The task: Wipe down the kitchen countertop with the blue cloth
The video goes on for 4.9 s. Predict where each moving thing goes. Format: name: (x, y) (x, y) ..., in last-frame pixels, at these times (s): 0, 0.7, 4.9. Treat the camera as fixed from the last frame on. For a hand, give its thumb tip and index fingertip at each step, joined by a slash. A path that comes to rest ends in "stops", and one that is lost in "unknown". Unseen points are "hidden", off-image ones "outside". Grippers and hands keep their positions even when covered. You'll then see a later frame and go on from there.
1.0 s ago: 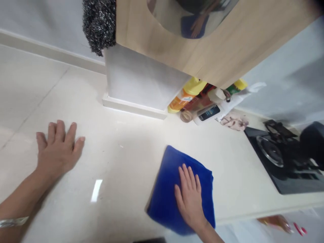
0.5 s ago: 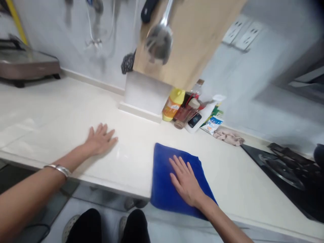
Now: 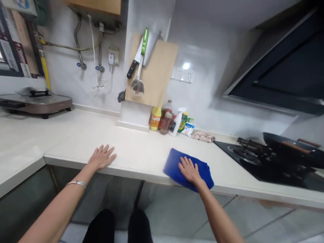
blue cloth: (188, 169) (133, 157) (134, 170)
left hand: (115, 155)/(113, 147) (108, 150)/(106, 143) (114, 198)/(120, 192)
right hand: (180, 165)/(181, 159) (124, 156)/(126, 147) (122, 174)/(121, 164)

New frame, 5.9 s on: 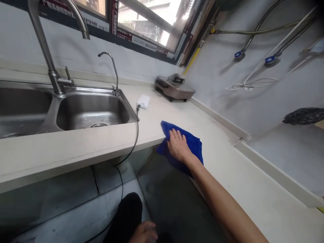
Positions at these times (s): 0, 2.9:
blue cloth: (181, 146) (238, 224)
right hand: (170, 141)/(171, 132) (226, 225)/(213, 201)

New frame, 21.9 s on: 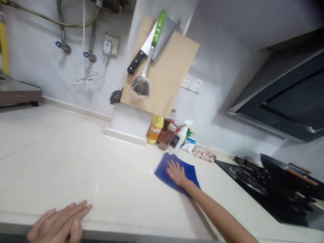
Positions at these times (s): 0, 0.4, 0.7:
blue cloth: (178, 174) (151, 165) (132, 163)
left hand: (76, 216)/(87, 206) (78, 222)/(86, 206) (57, 226)/(70, 212)
right hand: (167, 169)/(167, 162) (142, 160)/(145, 154) (120, 158)/(126, 151)

